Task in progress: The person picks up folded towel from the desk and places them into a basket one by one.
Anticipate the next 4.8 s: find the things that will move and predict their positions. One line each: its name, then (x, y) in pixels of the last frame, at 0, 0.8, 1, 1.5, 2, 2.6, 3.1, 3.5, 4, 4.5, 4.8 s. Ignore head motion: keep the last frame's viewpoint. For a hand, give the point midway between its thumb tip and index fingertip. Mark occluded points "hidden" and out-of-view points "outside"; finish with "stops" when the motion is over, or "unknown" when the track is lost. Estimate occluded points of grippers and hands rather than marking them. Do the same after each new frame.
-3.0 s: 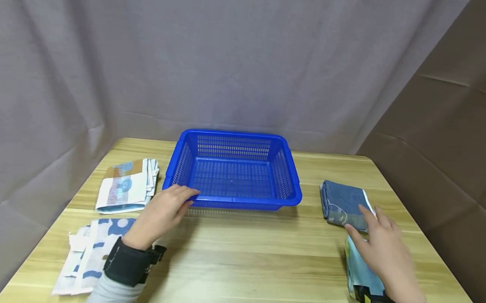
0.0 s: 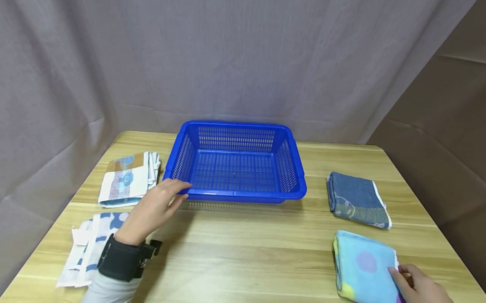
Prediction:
light blue polka-dot folded towel: hidden (342, 265) (332, 263) (308, 263) (279, 261) (253, 261) (237, 264) stops
left hand: (199, 190) (199, 190) (199, 191) (198, 189) (198, 189) (198, 188) (198, 189) (202, 190) (199, 215) (211, 254) (215, 258)

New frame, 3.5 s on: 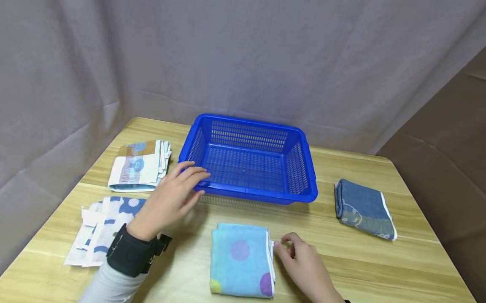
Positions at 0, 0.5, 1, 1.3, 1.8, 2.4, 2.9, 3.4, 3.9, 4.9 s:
light blue polka-dot folded towel: (241, 261) (241, 261) (241, 261) (241, 260) (241, 260) (244, 258) (245, 255) (248, 253) (249, 254) (250, 242)
left hand: (215, 185) (210, 209) (220, 249) (223, 253) (227, 250) (239, 244) (237, 234) (249, 241) (249, 240) (245, 234)
right hand: (284, 241) (288, 244) (281, 246) (274, 249) (271, 255) (272, 252) (273, 247) (270, 241) (270, 243) (272, 235)

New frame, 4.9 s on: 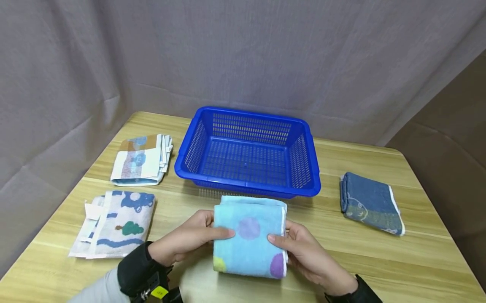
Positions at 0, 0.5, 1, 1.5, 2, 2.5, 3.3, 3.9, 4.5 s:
light blue polka-dot folded towel: (250, 237) (247, 253) (244, 262) (244, 260) (247, 250) (249, 237) (253, 215) (256, 201) hidden
left hand: (244, 230) (240, 244) (235, 254) (234, 251) (235, 241) (237, 228) (241, 207) (242, 193) unknown
right hand: (272, 230) (268, 244) (266, 250) (269, 247) (271, 240) (273, 229) (277, 208) (279, 193) unknown

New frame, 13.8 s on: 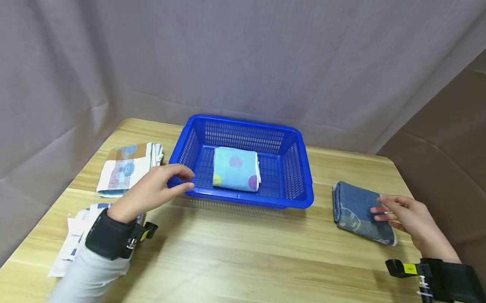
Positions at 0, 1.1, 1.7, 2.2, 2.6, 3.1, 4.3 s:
dark blue-gray folded towel: (362, 213) (362, 211) (361, 213) (349, 217) (342, 222) (335, 227) (294, 259)
right hand: (382, 197) (388, 202) (384, 205) (374, 216) (366, 220) (360, 226) (319, 250)

